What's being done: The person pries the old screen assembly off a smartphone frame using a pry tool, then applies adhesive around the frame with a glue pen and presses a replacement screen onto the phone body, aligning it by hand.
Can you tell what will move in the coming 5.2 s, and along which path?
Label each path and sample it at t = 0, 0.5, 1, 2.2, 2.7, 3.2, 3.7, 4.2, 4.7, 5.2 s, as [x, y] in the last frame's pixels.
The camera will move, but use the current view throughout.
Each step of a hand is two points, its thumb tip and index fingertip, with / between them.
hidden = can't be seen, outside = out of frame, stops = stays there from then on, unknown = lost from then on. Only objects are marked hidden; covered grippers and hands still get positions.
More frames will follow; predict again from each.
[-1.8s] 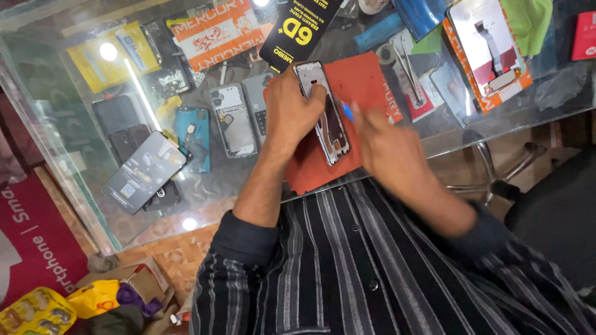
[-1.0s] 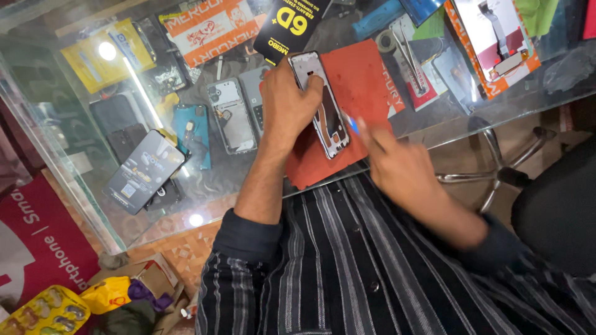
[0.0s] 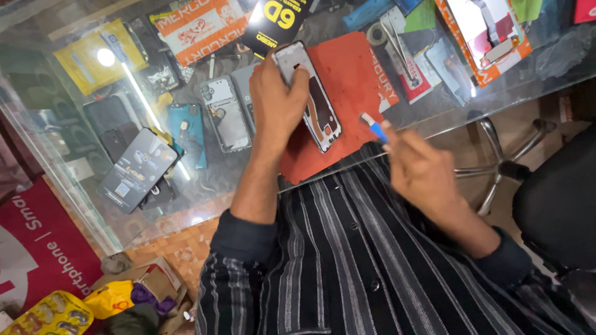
smartphone frame without screen: [308, 97] [298, 132] [301, 137] [286, 77] [290, 80] [292, 78] [296, 80] [295, 85] [298, 135] [295, 127]
blue-handled craft knife: [379, 132] [359, 118] [356, 126] [357, 109] [344, 95] [345, 93] [308, 49] [354, 118] [351, 136] [351, 133]
left hand: [299, 68]/[291, 51] [300, 127]/[260, 98] [306, 133]/[271, 114] [286, 62]/[279, 18] [289, 68]/[282, 24] [290, 69]/[279, 11] [294, 70]/[286, 12] [291, 79]/[278, 19] [303, 131]/[268, 104] [297, 124]/[262, 88]
right hand: [388, 154]/[382, 129] [365, 129]/[360, 105] [366, 140]/[356, 117] [363, 126]/[342, 102] [356, 116]/[339, 89] [350, 112]/[331, 81] [323, 67]/[303, 39] [361, 133]/[350, 111] [356, 153]/[344, 122] [356, 149]/[344, 122]

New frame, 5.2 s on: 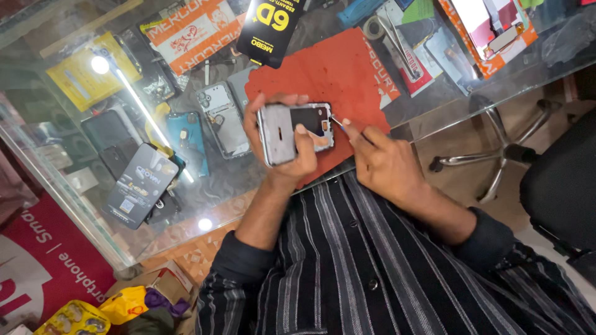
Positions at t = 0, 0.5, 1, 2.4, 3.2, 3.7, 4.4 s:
smartphone frame without screen: [296, 131] [288, 109] [285, 97] [289, 105] [296, 112] [287, 103] [289, 103]
blue-handled craft knife: [354, 133] [358, 119] [391, 65] stops
metal tweezers: [399, 48] [399, 48] [402, 42] [362, 118] [359, 123] [348, 111] [347, 110]
left hand: [298, 128]/[260, 94] [285, 108]/[247, 64] [281, 95]/[253, 42] [288, 103]/[252, 55] [296, 113]/[258, 67] [281, 99]/[249, 53] [286, 99]/[251, 53]
right hand: [359, 148]/[345, 122] [358, 133]/[341, 104] [411, 58]/[414, 45] [361, 123]/[361, 108] [356, 126]/[358, 119] [355, 121]/[349, 111] [359, 122]/[353, 110]

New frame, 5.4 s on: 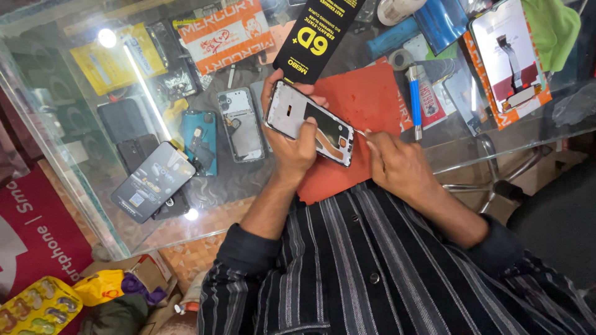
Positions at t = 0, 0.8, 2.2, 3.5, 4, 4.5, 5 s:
smartphone frame without screen: [310, 123] [308, 113] [320, 160] [311, 110] [321, 161] [309, 137] [321, 127]
metal tweezers: [367, 136] [359, 128] [358, 142] [347, 111] [357, 145] [363, 146] [367, 133]
left hand: [309, 117]/[279, 72] [302, 106]/[280, 60] [324, 154]/[293, 138] [306, 104]/[290, 52] [326, 155]/[294, 131] [306, 134]/[273, 97] [317, 102]/[307, 75]
right hand: [371, 144]/[371, 139] [366, 141]/[362, 128] [365, 155]/[362, 137] [363, 126]/[353, 109] [364, 155]/[362, 143] [365, 150]/[366, 143] [367, 136]/[364, 121]

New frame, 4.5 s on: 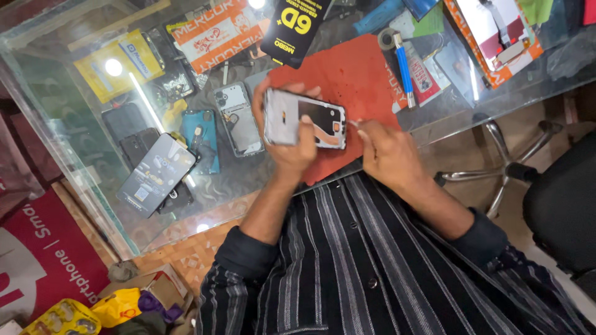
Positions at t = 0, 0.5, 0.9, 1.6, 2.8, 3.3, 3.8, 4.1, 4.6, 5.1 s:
smartphone frame without screen: [304, 120] [317, 112] [320, 116] [321, 117] [324, 112] [345, 96] [304, 121] [314, 120] [319, 123] [321, 122]
metal tweezers: [360, 128] [363, 113] [356, 110] [337, 78] [408, 93] [406, 53] [370, 90] [342, 87] [328, 83] [329, 87]
left hand: [302, 118]/[266, 83] [310, 88]/[298, 62] [312, 91]/[304, 67] [314, 93]/[305, 68] [327, 94]/[319, 61] [343, 144]/[299, 97] [290, 92]/[282, 97] [304, 88]/[291, 76] [308, 89]/[298, 81] [309, 87]/[301, 80]
right hand: [363, 131]/[363, 124] [362, 115]/[358, 101] [354, 112]/[350, 104] [338, 83]/[335, 74] [401, 93]/[400, 67] [385, 62]/[386, 54] [370, 96]/[364, 79] [338, 89]/[338, 75] [325, 83]/[324, 78] [338, 93]/[332, 85]

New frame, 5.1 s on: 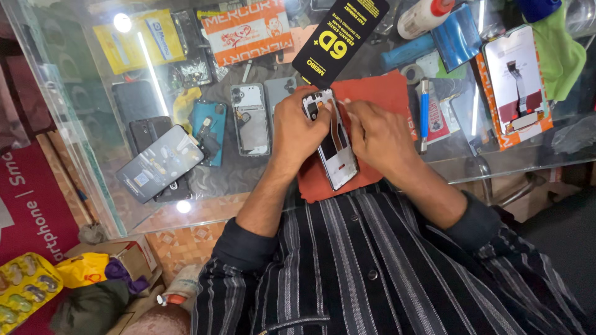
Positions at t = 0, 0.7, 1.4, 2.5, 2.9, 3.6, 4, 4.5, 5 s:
metal tweezers: [346, 108] [344, 109] [346, 114] [339, 97] [342, 102] [359, 150] [364, 168] [364, 170] [381, 170]
left hand: [327, 104]/[320, 95] [331, 108]/[323, 103] [328, 111]/[324, 106] [328, 112]/[325, 103] [328, 113]/[326, 105] [325, 113]/[324, 99] [324, 111]/[322, 105] [324, 110]/[320, 105] [323, 107]/[318, 102]
right hand: [354, 116]/[350, 107] [353, 119]/[346, 106] [354, 125]/[348, 111] [348, 111]/[343, 97] [352, 118]/[347, 106] [365, 162]/[355, 143] [369, 180]/[363, 165] [367, 184]/[363, 172] [378, 170]/[376, 160]

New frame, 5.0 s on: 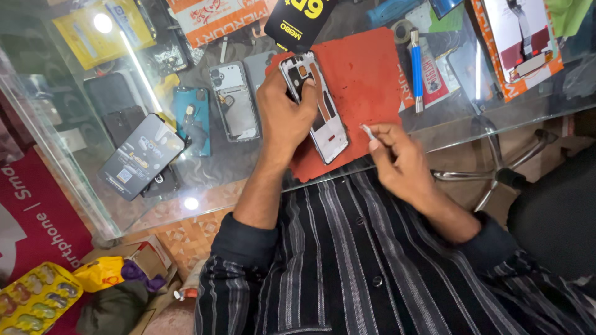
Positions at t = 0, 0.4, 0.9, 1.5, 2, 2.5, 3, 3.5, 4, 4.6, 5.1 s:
smartphone frame without screen: [314, 108] [315, 112] [318, 105] [293, 88] [292, 97] [274, 99] [258, 111] [258, 115] [267, 113] [257, 113] [246, 122]
metal tweezers: [374, 139] [370, 136] [360, 127] [446, 66] [430, 63] stops
dark blue rotary glue tool with metal shaft: hidden hidden outside outside outside [518, 12] [392, 164] [404, 166] [401, 168] stops
left hand: [308, 80]/[303, 75] [308, 93]/[301, 74] [310, 87]/[305, 69] [270, 61]/[268, 51] [269, 74]/[285, 45] [230, 86]/[245, 48] [184, 140]/[201, 55] [174, 131]/[226, 56] [183, 91]/[261, 50] [169, 93]/[247, 49] [166, 147]/[226, 65]
right hand: [375, 142]/[372, 131] [354, 135]/[355, 138] [357, 125]/[368, 120] [422, 65]/[441, 70] outside outside [386, 171]/[389, 139] [396, 169]/[401, 135] [400, 173]/[400, 137] stops

